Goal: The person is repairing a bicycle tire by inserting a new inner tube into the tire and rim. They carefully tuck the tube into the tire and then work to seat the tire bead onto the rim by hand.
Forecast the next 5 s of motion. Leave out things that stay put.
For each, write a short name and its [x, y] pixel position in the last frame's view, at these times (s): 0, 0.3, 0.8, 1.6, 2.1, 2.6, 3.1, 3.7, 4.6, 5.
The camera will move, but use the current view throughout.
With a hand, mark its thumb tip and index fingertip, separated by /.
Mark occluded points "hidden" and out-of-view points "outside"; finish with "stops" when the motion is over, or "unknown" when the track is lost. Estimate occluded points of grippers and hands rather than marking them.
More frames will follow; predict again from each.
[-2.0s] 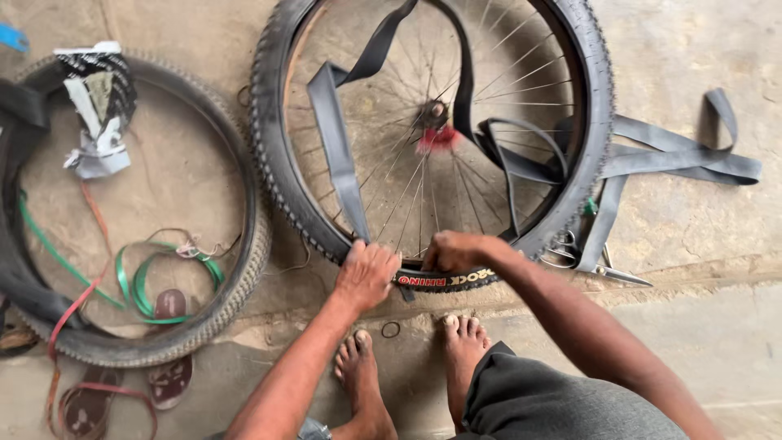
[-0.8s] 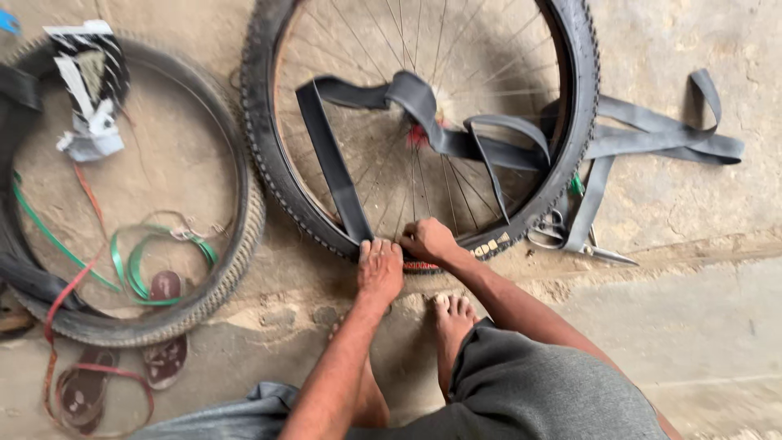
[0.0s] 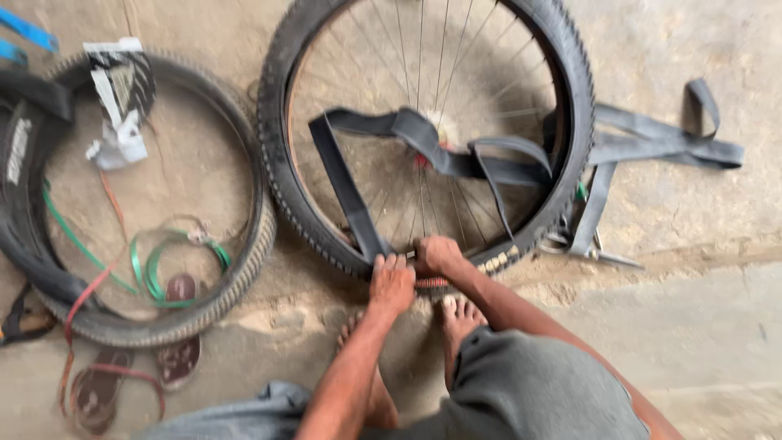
spoked bicycle wheel with black tire: [426, 132] [422, 97] [421, 77] [417, 79] [418, 80] [419, 80] [411, 81] [416, 79] [412, 86] [408, 85]
dark gray rubber inner tube: [424, 141] [425, 88] [426, 100] [426, 94] [422, 99] [421, 100] [418, 99] [413, 99] stops
left hand: [407, 277]/[407, 276] [404, 241]/[403, 243] [389, 232]/[389, 228] [390, 232]/[390, 233] [394, 228]/[394, 229] [396, 226]/[394, 228] [392, 230]/[395, 232] [395, 225]/[395, 220] [397, 236]/[394, 226] [401, 240]/[393, 230]
right hand: [406, 260]/[416, 250] [412, 233]/[423, 224] [423, 236]/[417, 229] [414, 245]/[417, 239] [407, 237]/[412, 238] [410, 238]/[408, 234] [412, 242]/[410, 232] [410, 241]/[415, 225] [408, 215]/[402, 210] [404, 216]/[404, 215]

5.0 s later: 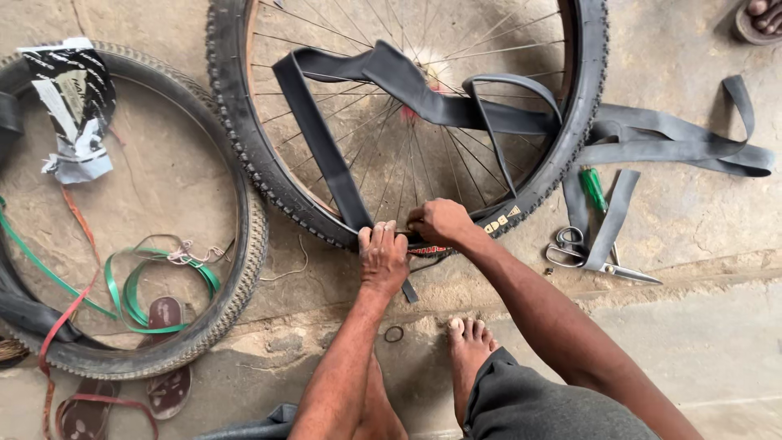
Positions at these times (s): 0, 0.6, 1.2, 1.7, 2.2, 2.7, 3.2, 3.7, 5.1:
spoked bicycle wheel with black tire: [412, 77] [409, 78] [407, 78] [400, 82] [398, 84] [394, 88] [393, 84] [389, 89] [390, 96]
dark gray rubber inner tube: [414, 94] [410, 94] [407, 96] [408, 99] [407, 101] [403, 103] [404, 100] [402, 101] [402, 109]
left hand: [409, 252]/[400, 243] [409, 257]/[400, 243] [411, 260]/[402, 245] [399, 254]/[399, 258] [405, 261]/[403, 256] [409, 264]/[406, 256] [411, 268]/[404, 254] [401, 263]/[400, 263] [409, 282]/[400, 266]
right hand: [411, 226]/[410, 222] [404, 222]/[404, 219] [410, 226]/[408, 219] [425, 252]/[426, 252] [428, 259]/[416, 250] [422, 262]/[414, 252] [415, 259]/[411, 247] [419, 267]/[420, 259] [419, 241]/[418, 236]

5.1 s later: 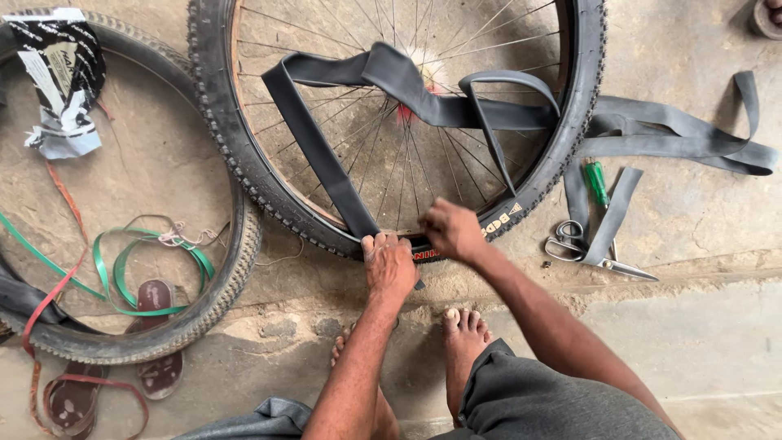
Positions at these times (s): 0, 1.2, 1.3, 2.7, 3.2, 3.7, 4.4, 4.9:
spoked bicycle wheel with black tire: [401, 78] [389, 85] [390, 83] [387, 84] [389, 78] [387, 86] [386, 46] [384, 58]
dark gray rubber inner tube: [412, 92] [406, 100] [409, 98] [410, 92] [412, 83] [417, 90] [419, 43] [405, 59]
left hand: [413, 266]/[405, 250] [405, 267]/[405, 265] [405, 266]/[405, 265] [411, 272]/[401, 253] [402, 252]/[402, 250] [401, 256]/[401, 254] [393, 230]/[394, 229] [386, 229]/[386, 232]
right hand: [425, 225]/[424, 220] [413, 279]/[423, 262] [412, 276]/[411, 263] [429, 283]/[432, 231] [429, 272]/[435, 245] [410, 241]/[404, 232] [404, 215]/[406, 211] [394, 219]/[395, 214]

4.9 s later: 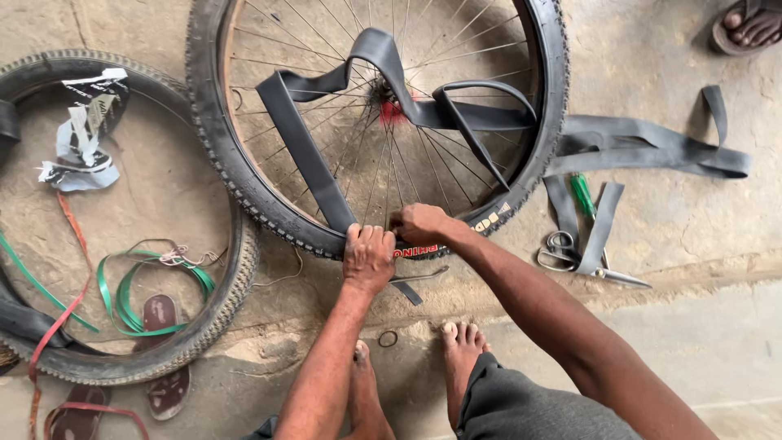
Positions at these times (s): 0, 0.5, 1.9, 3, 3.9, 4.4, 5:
dark gray rubber inner tube: [398, 88] [405, 82] [409, 82] [412, 78] stops
right hand: [395, 232]/[396, 229] [415, 210]/[408, 197] [390, 221]/[388, 216] [396, 220]/[395, 220] [395, 227]/[394, 223] [392, 222]/[392, 216] [397, 213]/[390, 212]

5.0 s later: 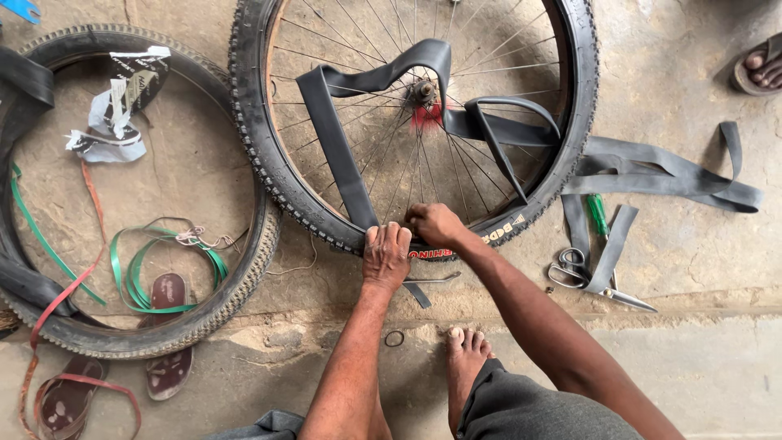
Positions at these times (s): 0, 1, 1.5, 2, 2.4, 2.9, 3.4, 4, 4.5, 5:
spoked bicycle wheel with black tire: [415, 92] [415, 94] [416, 94] [415, 94] [414, 96] [415, 96] [435, 85] [485, 108] [478, 110] [475, 114]
dark gray rubber inner tube: [442, 87] [443, 88] [442, 88] [441, 88] [441, 89] [442, 89] [452, 74] [494, 103] [496, 107] [482, 119]
left hand: [398, 242]/[405, 238] [398, 242]/[404, 238] [400, 243]/[404, 239] [399, 245]/[402, 241] [398, 245]/[402, 242] [399, 247]/[403, 245] [438, 251]/[434, 243] [400, 236]/[400, 236] [404, 235]/[402, 238] [366, 228]/[380, 208]
right hand: [412, 219]/[405, 217] [407, 229]/[407, 217] [405, 232]/[404, 222] [402, 232]/[402, 223] [402, 233]/[402, 223] [401, 232]/[403, 223] [437, 221]/[442, 220] [415, 234]/[412, 213] [408, 228]/[410, 216] [462, 180]/[492, 157]

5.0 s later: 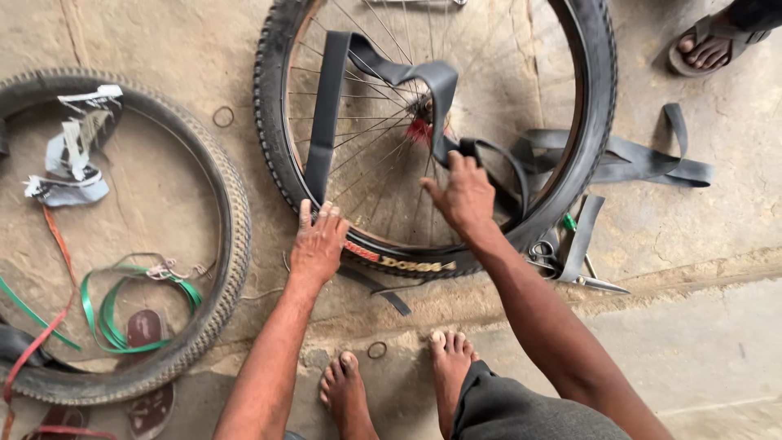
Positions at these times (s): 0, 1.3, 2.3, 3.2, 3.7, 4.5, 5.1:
dark gray rubber inner tube: [440, 122] hidden [509, 151] [477, 205] [493, 205] [520, 198] [550, 167]
left hand: [339, 242]/[351, 220] [360, 262]/[366, 236] [331, 236]/[336, 227] [366, 270]/[366, 221] [363, 268]/[366, 210] [344, 252]/[360, 242] [335, 245]/[340, 241]

